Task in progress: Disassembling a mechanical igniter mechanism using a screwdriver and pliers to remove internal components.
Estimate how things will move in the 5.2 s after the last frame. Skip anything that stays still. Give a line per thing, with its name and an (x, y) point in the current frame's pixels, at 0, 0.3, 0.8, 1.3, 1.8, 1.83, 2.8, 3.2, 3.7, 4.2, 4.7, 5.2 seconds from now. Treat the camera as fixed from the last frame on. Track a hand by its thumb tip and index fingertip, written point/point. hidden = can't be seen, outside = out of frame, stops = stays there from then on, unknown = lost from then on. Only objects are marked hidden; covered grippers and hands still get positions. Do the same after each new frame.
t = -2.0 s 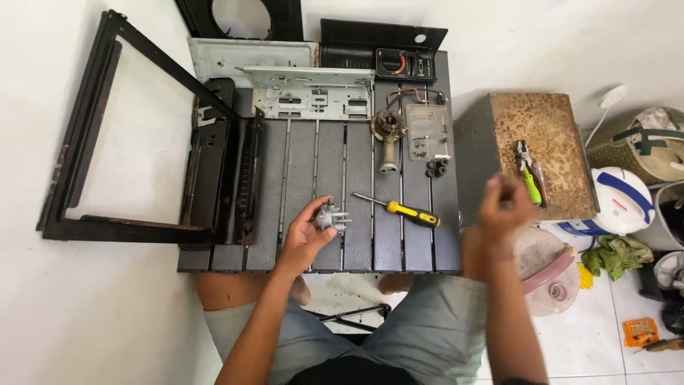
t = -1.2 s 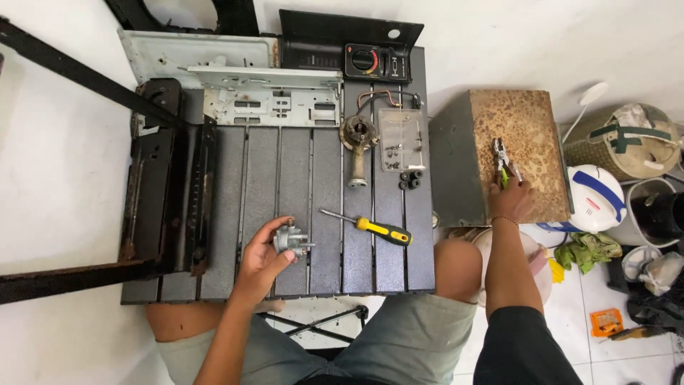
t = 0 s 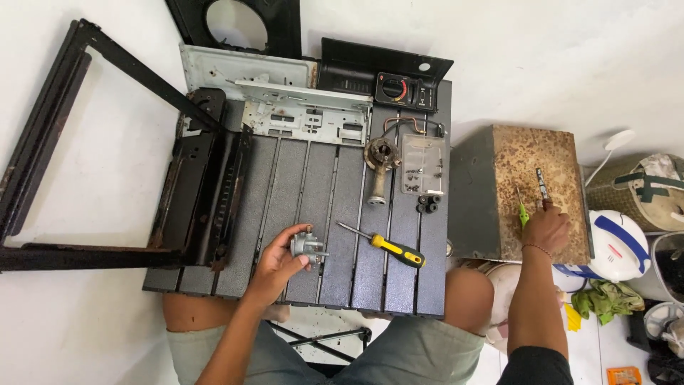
silver metal gas valve body: (307, 247) (306, 247) (301, 246) (290, 244) (287, 254) (286, 254) (292, 264) (291, 263) (292, 265) (294, 262) (300, 267) (277, 252)
brown-handled pliers: (545, 197) (558, 198) (596, 272) (546, 321) (407, 346) (396, 345) (311, 342) (312, 337) (307, 342) (310, 337) (315, 343) (321, 334)
left hand: (308, 258)/(311, 228) (307, 259)/(311, 229) (304, 260)/(304, 227) (279, 244)/(292, 230) (296, 265)/(295, 241) (296, 265)/(295, 242) (304, 274)/(304, 253) (302, 273)/(305, 255) (298, 274)/(311, 251) (300, 266)/(312, 258) (305, 272)/(318, 265) (287, 259)/(288, 243)
right hand: (546, 209)/(552, 216) (554, 214)/(560, 220) (596, 287)/(561, 293) (516, 310)/(492, 315) (411, 332)/(405, 333) (400, 336)/(395, 338) (334, 366)/(334, 356) (330, 357)/(332, 352) (323, 327)/(302, 352) (326, 325)/(305, 349) (334, 334)/(316, 356) (343, 332)/(321, 341)

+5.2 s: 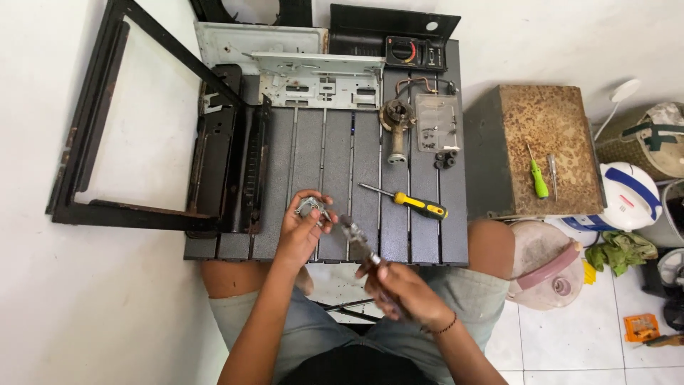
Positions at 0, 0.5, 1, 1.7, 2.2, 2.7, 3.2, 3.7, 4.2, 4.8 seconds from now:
silver metal gas valve body: (310, 207) (314, 206) (321, 209) (333, 213) (346, 212) (345, 212) (344, 211) (344, 209) (348, 215) (345, 209)
brown-handled pliers: (370, 258) (434, 205) (431, 190) (436, 192) stops
left hand: (320, 213)/(319, 200) (326, 216)/(321, 191) (331, 223)/(326, 195) (342, 225)/(331, 195) (354, 236)/(338, 193) (349, 226)/(344, 200) (339, 215)/(339, 202) (342, 218)/(341, 198) (351, 234)/(345, 198) (346, 224)/(343, 194)
right hand: (382, 269)/(360, 282) (440, 226)/(449, 194) (439, 207)/(436, 175) (427, 198)/(427, 187) (365, 209)/(359, 212) (364, 211)/(361, 226) (355, 217)/(355, 220) (357, 214)/(355, 216) (365, 208)/(361, 226) (359, 214)/(356, 213)

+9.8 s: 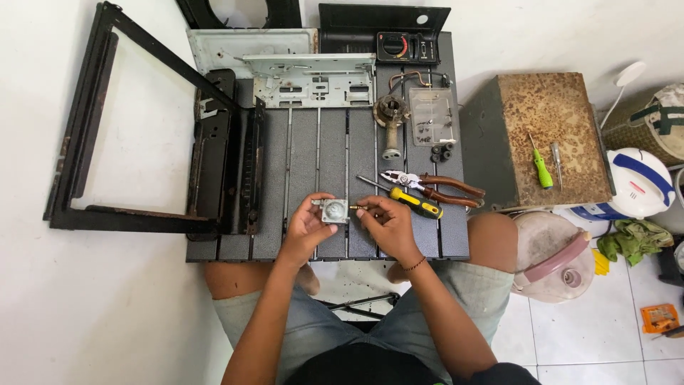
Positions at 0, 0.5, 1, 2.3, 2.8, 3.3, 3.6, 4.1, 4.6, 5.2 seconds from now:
silver metal gas valve body: (335, 211) (309, 209) (309, 209) (309, 209) (320, 215) (326, 216) (307, 210) (305, 209) (308, 208) (321, 209)
left hand: (339, 232)/(331, 201) (296, 215)/(319, 187) (298, 215)/(320, 185) (327, 223)/(314, 188) (346, 223)/(316, 191) (352, 237)/(320, 193) (323, 219)/(313, 190) (321, 219)/(314, 190) (320, 222)/(315, 189) (333, 224)/(319, 191)
right hand: (359, 211)/(359, 202) (362, 210)/(359, 202) (371, 201)/(360, 208) (361, 206)/(359, 208) (343, 223)/(350, 232) (346, 227)/(345, 224) (352, 213)/(353, 205) (352, 210)/(353, 202) (353, 210)/(353, 203) (347, 213)/(347, 208)

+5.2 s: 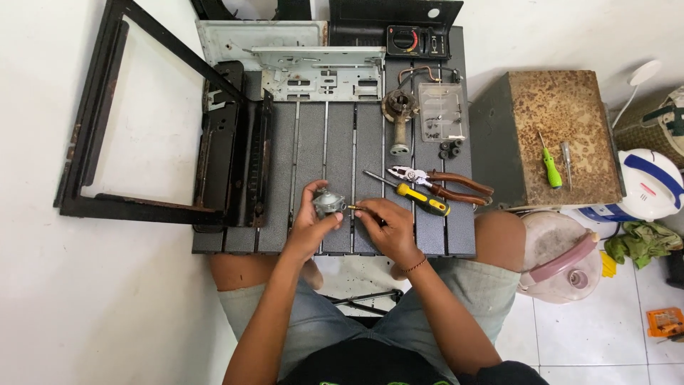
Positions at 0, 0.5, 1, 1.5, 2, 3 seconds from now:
small brass valve pin: (355, 207) (356, 209) (357, 209) (358, 208) (361, 203) (380, 188)
left hand: (340, 219)/(326, 185) (345, 221)/(331, 188) (346, 220)/(332, 188) (347, 221)/(338, 189) (324, 220)/(329, 183) (334, 212)/(338, 188)
right hand: (355, 207)/(355, 203) (355, 209)/(355, 203) (360, 208)/(359, 201) (358, 209)/(358, 202) (364, 206)/(367, 201) (389, 192)/(391, 186)

